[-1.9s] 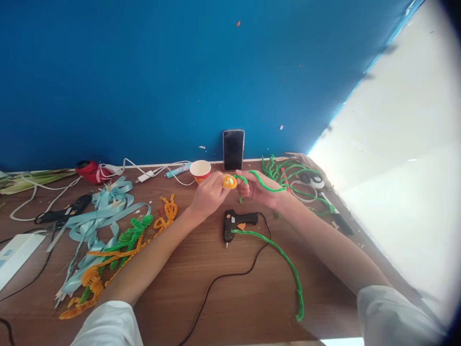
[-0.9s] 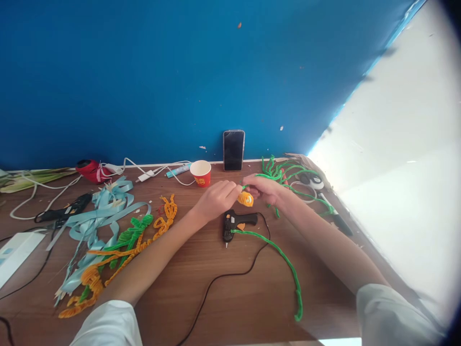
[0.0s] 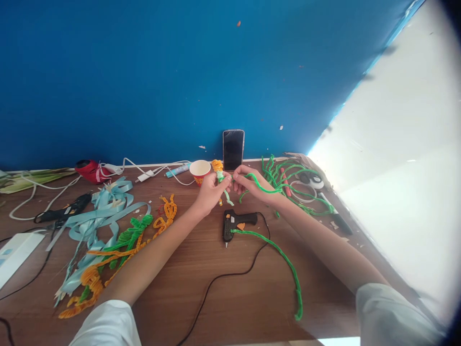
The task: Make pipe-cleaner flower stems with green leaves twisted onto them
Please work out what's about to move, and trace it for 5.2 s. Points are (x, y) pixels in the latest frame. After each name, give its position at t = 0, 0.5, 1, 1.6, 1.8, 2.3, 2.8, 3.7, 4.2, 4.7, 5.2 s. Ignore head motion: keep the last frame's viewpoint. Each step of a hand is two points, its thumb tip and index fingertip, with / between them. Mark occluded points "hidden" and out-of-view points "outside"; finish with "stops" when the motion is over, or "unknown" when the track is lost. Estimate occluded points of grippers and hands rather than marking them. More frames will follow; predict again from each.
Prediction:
orange pipe-cleaner flower with pale green stem: (220, 176) (222, 177) (219, 176) (220, 176) (224, 178) (229, 180) (224, 177) (227, 180) (219, 176) (215, 177) (234, 186)
green pipe cleaner: (257, 184) (261, 181) (256, 177) (249, 193) (260, 176) (252, 176) (251, 165) (252, 169) (254, 166) (251, 177) (224, 165)
left hand: (232, 177)/(231, 178) (234, 179)/(234, 180) (230, 176)/(230, 176) (232, 179)/(230, 180) (235, 180)/(234, 182) (239, 184)/(237, 180) (234, 180)/(233, 181) (239, 184)/(236, 185) (237, 178)/(230, 180) (233, 176)/(229, 183) (232, 188)/(235, 187)
right hand: (235, 175)/(235, 181) (236, 176)/(236, 173) (233, 182)/(232, 174) (235, 181)/(234, 182) (240, 172)/(235, 170) (240, 175)/(237, 175) (250, 158)/(248, 162) (243, 168)/(240, 179) (242, 169)/(239, 174) (240, 175)/(238, 177) (236, 177)/(233, 180)

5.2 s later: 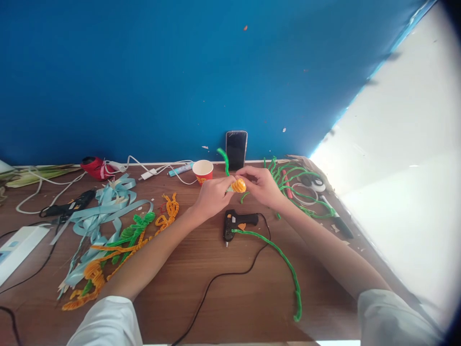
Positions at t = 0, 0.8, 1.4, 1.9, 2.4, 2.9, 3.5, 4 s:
orange pipe-cleaner flower with pale green stem: (236, 186) (232, 186) (217, 175) (224, 182) (224, 180) (225, 176) (243, 201) (241, 197)
green pipe cleaner: (227, 165) (240, 180) (231, 192) (232, 199) (231, 197) (232, 182) (228, 179) (224, 168)
left hand: (234, 188)/(237, 187) (232, 186)/(234, 185) (235, 173)/(233, 185) (239, 184)/(237, 191) (240, 182)/(238, 193) (240, 178)/(239, 187) (234, 193)/(238, 193) (231, 187)/(237, 182)
right hand: (238, 177)/(235, 180) (240, 180)/(238, 185) (242, 180)/(233, 174) (246, 188)/(247, 191) (247, 189)/(248, 192) (243, 183)/(247, 195) (240, 181)/(247, 193) (241, 176)/(242, 190)

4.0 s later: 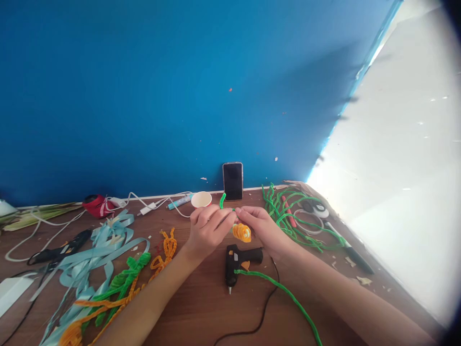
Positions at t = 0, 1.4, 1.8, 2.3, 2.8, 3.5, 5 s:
orange pipe-cleaner flower with pale green stem: (241, 232) (220, 209) (224, 210) (227, 212) (228, 214) (228, 214) (226, 210)
green pipe cleaner: (223, 202) (223, 222) (225, 219) (228, 220) (227, 226) (229, 216) (225, 221)
left hand: (231, 221)/(236, 215) (237, 219)/(233, 222) (239, 221)/(237, 223) (244, 223)/(239, 228) (242, 221)/(233, 231) (239, 212)/(234, 226) (234, 211)/(231, 221)
right hand: (239, 210)/(242, 225) (249, 226)/(239, 225) (245, 226)/(249, 227) (242, 231)/(246, 227) (240, 237)/(252, 234) (240, 226)/(246, 223) (237, 222)/(242, 225)

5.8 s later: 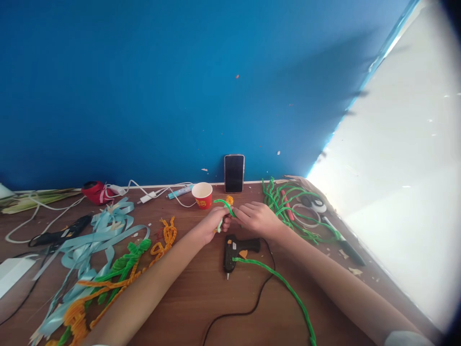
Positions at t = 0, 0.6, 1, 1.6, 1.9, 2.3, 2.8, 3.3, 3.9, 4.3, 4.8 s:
orange pipe-cleaner flower with pale green stem: (227, 206) (226, 198) (232, 201) (243, 218) (234, 205) (224, 200) (229, 203) (232, 201) (231, 206) stops
green pipe cleaner: (226, 204) (235, 190) (227, 193) (233, 210) (238, 223) (232, 211) (234, 218) (236, 213) (233, 213) (233, 222) (239, 201)
left hand: (236, 206)/(230, 216) (233, 202)/(231, 207) (234, 206)/(234, 208) (240, 219)/(237, 223) (241, 211)/(238, 217) (233, 201)/(229, 209) (238, 209)/(237, 210) (245, 220)/(240, 207) (232, 207)/(235, 210) (235, 212)/(237, 212) (237, 214)/(237, 209)
right hand: (237, 218)/(237, 215) (237, 205)/(235, 199) (240, 206)/(234, 200) (250, 219)/(249, 225) (244, 215)/(247, 227) (234, 212)/(236, 213) (242, 212)/(241, 212) (244, 210)/(244, 211) (239, 214)/(241, 214) (239, 216)/(235, 210) (240, 208)/(240, 209)

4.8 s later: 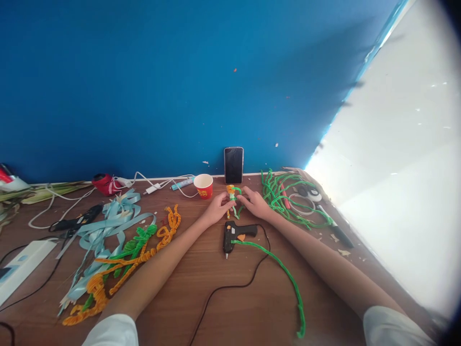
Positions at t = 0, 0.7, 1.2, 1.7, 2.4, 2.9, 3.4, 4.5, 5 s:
green pipe cleaner: (238, 191) (237, 193) (234, 201) stops

